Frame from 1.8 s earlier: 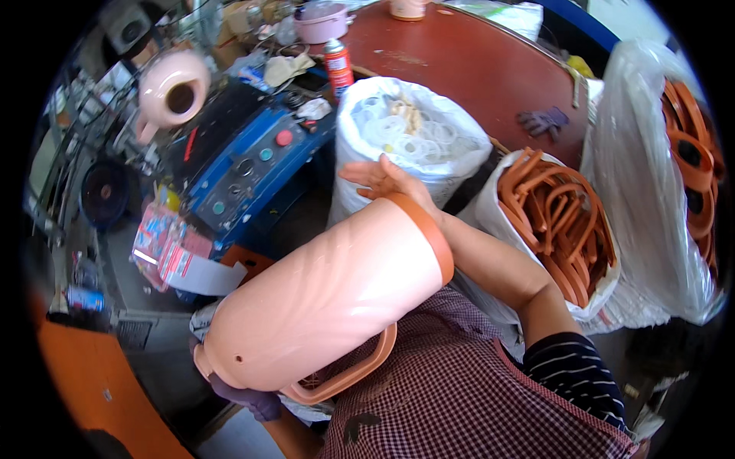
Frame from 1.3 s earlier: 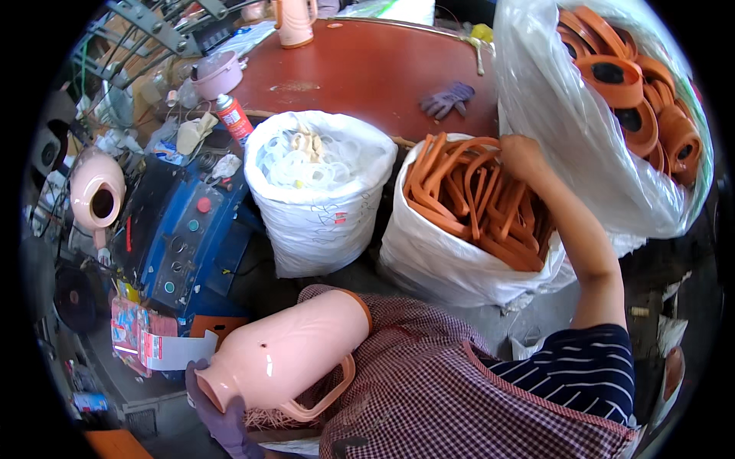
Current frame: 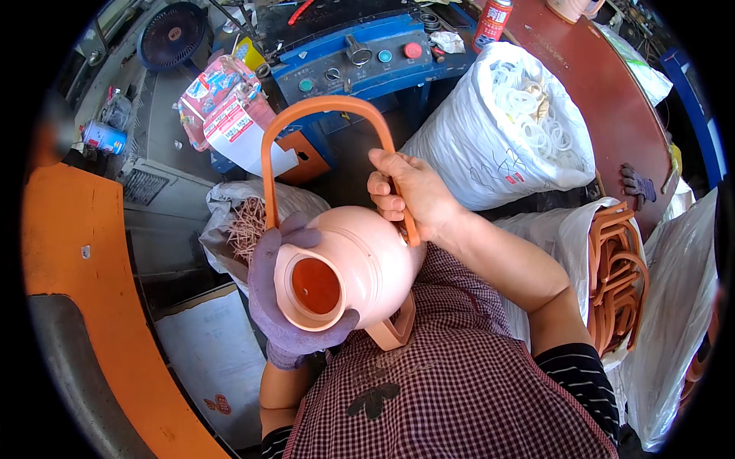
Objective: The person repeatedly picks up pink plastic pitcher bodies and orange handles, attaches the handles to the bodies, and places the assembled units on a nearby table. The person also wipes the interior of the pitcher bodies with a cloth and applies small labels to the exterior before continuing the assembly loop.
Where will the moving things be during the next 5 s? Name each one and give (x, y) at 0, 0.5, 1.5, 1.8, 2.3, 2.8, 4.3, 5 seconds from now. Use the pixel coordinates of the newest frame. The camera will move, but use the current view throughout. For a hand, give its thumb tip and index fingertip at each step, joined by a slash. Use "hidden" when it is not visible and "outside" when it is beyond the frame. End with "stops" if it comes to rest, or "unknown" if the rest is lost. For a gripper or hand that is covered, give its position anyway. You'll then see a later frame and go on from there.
pink pitcher body with orange base: (350, 270) (438, 252) (384, 149) (611, 66) outside stops
orange U-shaped handle: (328, 106) (352, 111) (252, 38) (609, 41) hidden hidden hidden hidden
pink pitcher body: hidden hidden hidden hidden hidden hidden (249, 362) (226, 350)
left hand: (360, 314)/(303, 228) (319, 223)/(304, 190) (259, 146)/(339, 123) (414, 159)/(420, 155) (359, 244)/(368, 240) (256, 312)/(263, 310) (270, 365)/(262, 364) (209, 357)/(210, 359)
right hand: (376, 153)/(379, 171) (442, 156)/(430, 188) (489, 241)/(484, 218) (668, 130)/(665, 135) unknown

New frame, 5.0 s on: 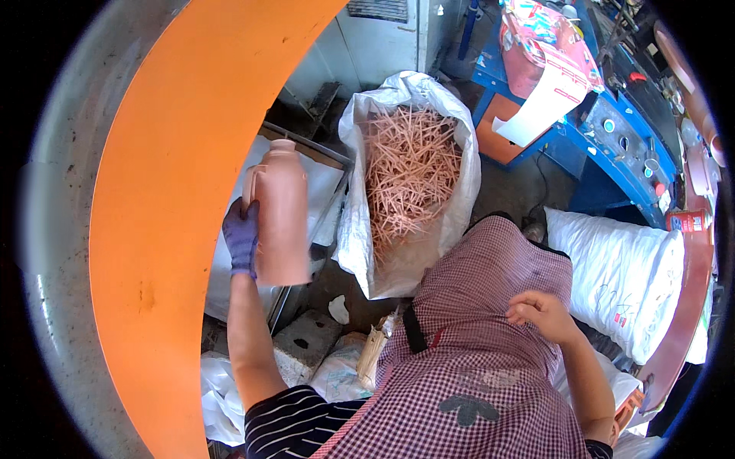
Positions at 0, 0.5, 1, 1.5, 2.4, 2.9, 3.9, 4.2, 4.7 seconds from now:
pink pitcher body: (279, 215) (456, 198) (509, 239) (512, 231) (517, 247) (517, 248) (579, 363) (579, 353) (602, 217)
small red and white label: hidden hidden hidden (558, 100) (545, 237) (553, 264) hidden hidden hidden
left hand: (254, 205)/(250, 207) (380, 203)/(396, 197) (496, 255)/(501, 237) (493, 242)/(501, 225) (514, 272)/(520, 251) (459, 273)/(481, 268) (536, 398)/(622, 321) (561, 382)/(622, 259) (594, 217)/(667, 90)
right hand: (519, 308)/(511, 306) (559, 282)/(551, 278) (569, 88)/(568, 82) (568, 116)/(571, 111) (556, 239)/(563, 241) (567, 248)/(549, 250) (556, 398)/(572, 378) (605, 390)/(614, 379) (654, 282)/(654, 283)

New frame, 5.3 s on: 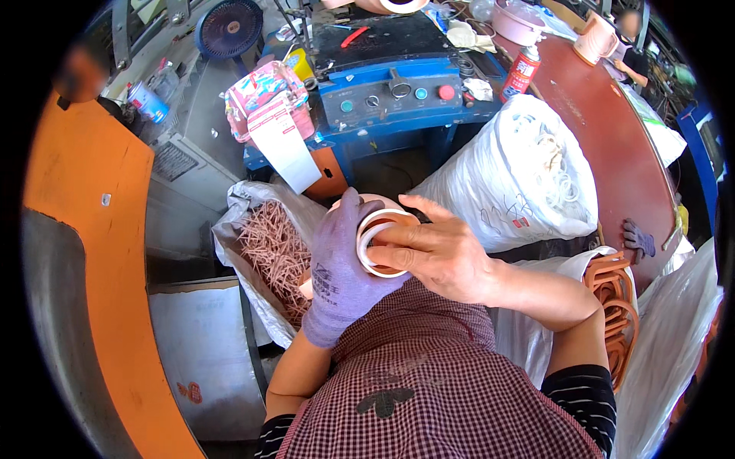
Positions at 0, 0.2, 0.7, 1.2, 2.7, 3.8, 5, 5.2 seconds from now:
pink pitcher body: (370, 235) (364, 242) (368, 242) (357, 228) outside outside outside outside
pink pitcher body: (388, 5) (388, 5) (388, 5) (388, 5) (478, 255) (473, 241) (480, 249) (466, 244)
left hand: (414, 261)/(377, 205) (415, 267)/(390, 211) (414, 270)/(392, 212) (394, 253)/(360, 207) (425, 35)/outside (387, 14)/outside (322, 33)/(332, 32) (389, 122)/(402, 109)
right hand: (396, 263)/(379, 254) (399, 269)/(389, 262) (401, 270)/(394, 257) (391, 232)/(374, 223) (502, 214)/(480, 207) (494, 199)/(473, 194) (514, 216)/(497, 206) (478, 199)/(473, 192)

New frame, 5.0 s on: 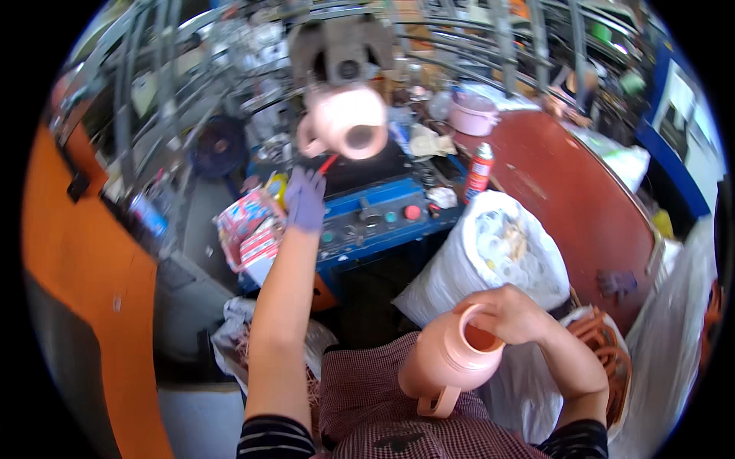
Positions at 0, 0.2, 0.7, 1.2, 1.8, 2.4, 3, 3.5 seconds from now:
pink pitcher body: (451, 353) (455, 351) (433, 366) (376, 350) (330, 351) (368, 363) (361, 361) (376, 368)
round orange base cap: hidden hidden hidden (556, 322) (432, 385) (431, 324) (438, 328) (453, 337)
left hand: (296, 167)/(305, 163) (360, 266)/(369, 251) (407, 313)/(402, 277) (296, 304)/(297, 290) (265, 395)/(280, 380) (277, 398)/(286, 385) (263, 371)/(259, 356) (271, 369)/(275, 356)
right hand: (476, 320)/(460, 315) (442, 315)/(439, 307) (678, 309)/(685, 295) (577, 324)/(581, 288) (434, 378)/(438, 378) (441, 352)/(436, 324) (450, 309)/(434, 305) (439, 349)/(450, 325)

